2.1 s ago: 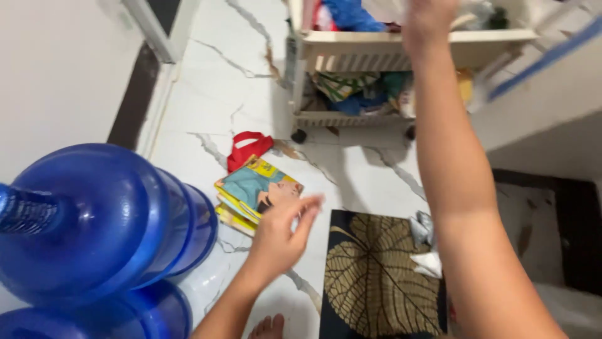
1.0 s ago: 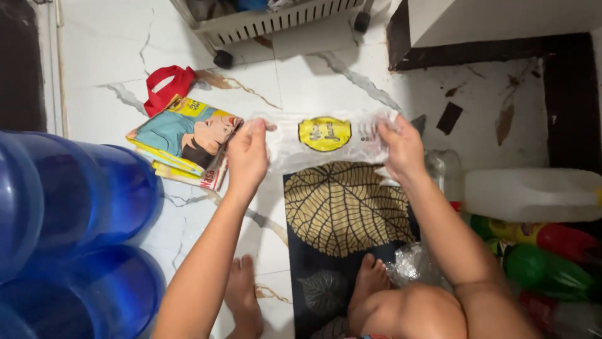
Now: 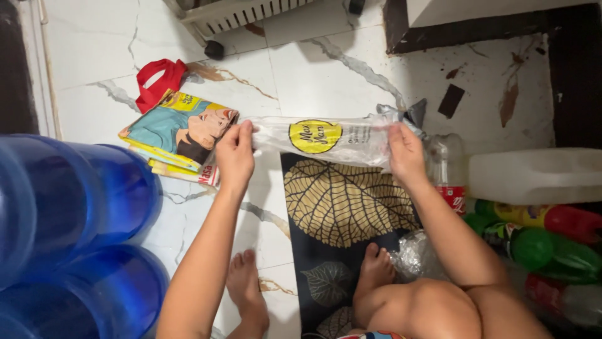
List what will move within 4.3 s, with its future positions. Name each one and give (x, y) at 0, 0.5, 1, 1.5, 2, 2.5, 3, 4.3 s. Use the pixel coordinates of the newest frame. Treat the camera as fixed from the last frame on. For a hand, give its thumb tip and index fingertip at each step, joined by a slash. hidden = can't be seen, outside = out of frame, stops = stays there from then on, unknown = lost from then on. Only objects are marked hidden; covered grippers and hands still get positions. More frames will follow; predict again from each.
clear plastic bag with yellow logo: (318, 140) (336, 163) (446, 192) outside outside outside outside hidden
left hand: (247, 123)/(256, 130) (311, 154)/(295, 106) (472, 178)/(473, 167) outside (555, 295)/(566, 301) (600, 293)/outside (600, 290)/outside (140, 246)/(122, 205)
right hand: (392, 127)/(379, 129) (396, 152)/(385, 143) (454, 210)/(475, 184) outside outside outside outside (548, 248)/(565, 226)

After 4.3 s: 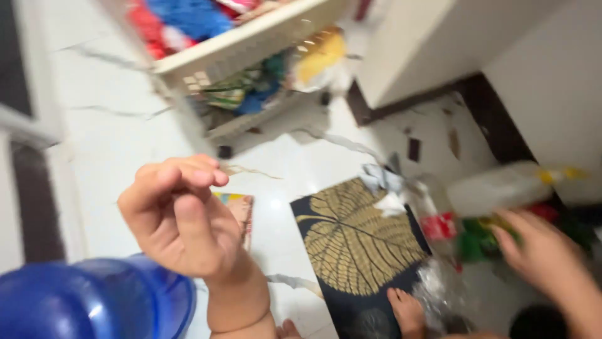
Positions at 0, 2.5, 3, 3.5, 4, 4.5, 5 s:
plain translucent plastic bag: hidden outside outside outside outside outside (275, 57)

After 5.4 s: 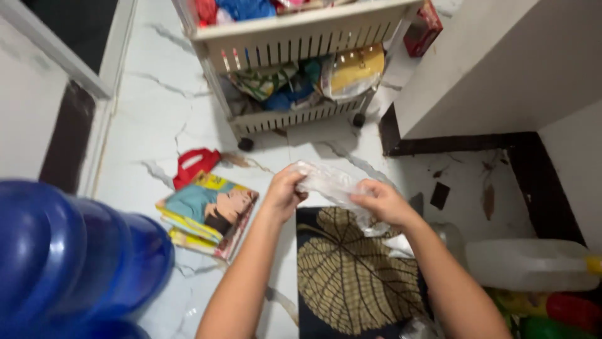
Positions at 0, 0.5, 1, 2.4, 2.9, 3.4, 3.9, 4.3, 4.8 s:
plain translucent plastic bag: (337, 188) (325, 216) (316, 210) (315, 225) (309, 231) (312, 250) (309, 241) (307, 236) (309, 244)
left hand: (303, 172)/(305, 167) (313, 194)/(308, 195) (281, 198)/(270, 191) (272, 233)/(272, 236) (254, 245)/(259, 247) (259, 268)/(256, 257) (272, 234)/(270, 232) (255, 232)/(254, 227) (266, 230)/(259, 223)
right hand: (355, 196)/(354, 189) (346, 205)/(343, 185) (339, 189)/(331, 181) (358, 233)/(358, 227) (357, 237)/(359, 230) (366, 247)/(364, 241) (340, 229)/(341, 227) (358, 222)/(358, 222) (351, 238)/(351, 235)

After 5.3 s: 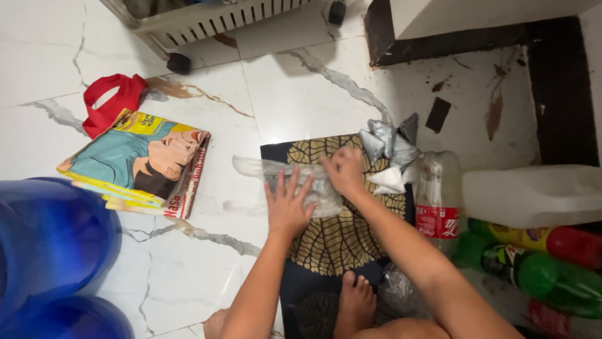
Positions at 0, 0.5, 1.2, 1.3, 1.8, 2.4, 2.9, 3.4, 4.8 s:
plain translucent plastic bag: (292, 188) (286, 189) (278, 194) (283, 195) (293, 191) (320, 182) (282, 186) (283, 189) (290, 192)
left hand: (315, 201)/(311, 173) (301, 200)/(300, 173) (238, 175)/(237, 170) (247, 183)/(244, 179) (220, 199)/(227, 204) (219, 218)/(219, 212) (209, 191)/(225, 191) (248, 228)/(241, 212) (320, 194)/(320, 169)
right hand: (323, 161)/(332, 164) (299, 201)/(306, 171) (315, 187)/(316, 164) (321, 184)/(317, 158) (358, 157)/(351, 152) (388, 138)/(386, 139) (327, 157)/(328, 147) (332, 201)/(338, 190) (328, 191)/(327, 168)

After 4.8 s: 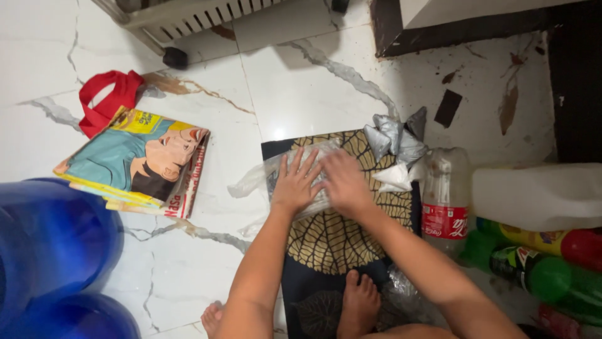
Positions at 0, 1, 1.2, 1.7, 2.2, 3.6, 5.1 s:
plain translucent plastic bag: (290, 183) (278, 183) (277, 190) (274, 196) (286, 193) (279, 185) (281, 177)
left hand: (322, 185)/(321, 158) (305, 187)/(294, 164) (305, 183)/(291, 162) (241, 206)/(223, 188) (278, 245)/(274, 219) (241, 189)/(241, 188) (258, 179)/(257, 174)
right hand: (329, 182)/(328, 159) (305, 179)/(303, 150) (307, 177)/(303, 150) (304, 178)/(302, 150) (331, 196)/(325, 178) (308, 164)/(315, 160) (317, 158)/(318, 154)

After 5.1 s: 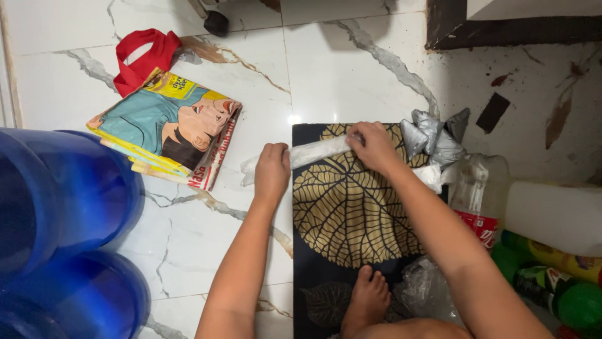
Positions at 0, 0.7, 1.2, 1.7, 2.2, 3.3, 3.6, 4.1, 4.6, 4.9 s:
plain translucent plastic bag: (309, 153) (298, 158) (310, 156) (309, 152) (305, 161) (312, 167) (311, 165) (309, 166) (305, 163) (303, 161)
left hand: (286, 152)/(286, 147) (332, 168)/(326, 145) (305, 174)/(297, 151) (309, 170)/(303, 145) (333, 182)/(335, 162) (343, 216)/(348, 202) (345, 211)/(342, 204) (337, 215)/(340, 205) (339, 209)/(336, 201) (336, 206)/(333, 202)
right hand: (347, 140)/(349, 136) (346, 145)/(349, 135) (344, 164)/(346, 135) (352, 140)/(358, 126) (358, 162)/(366, 160) (359, 214)/(355, 208) (353, 202)/(359, 196) (361, 214)/(350, 205) (344, 200)/(341, 195) (345, 199)/(341, 193)

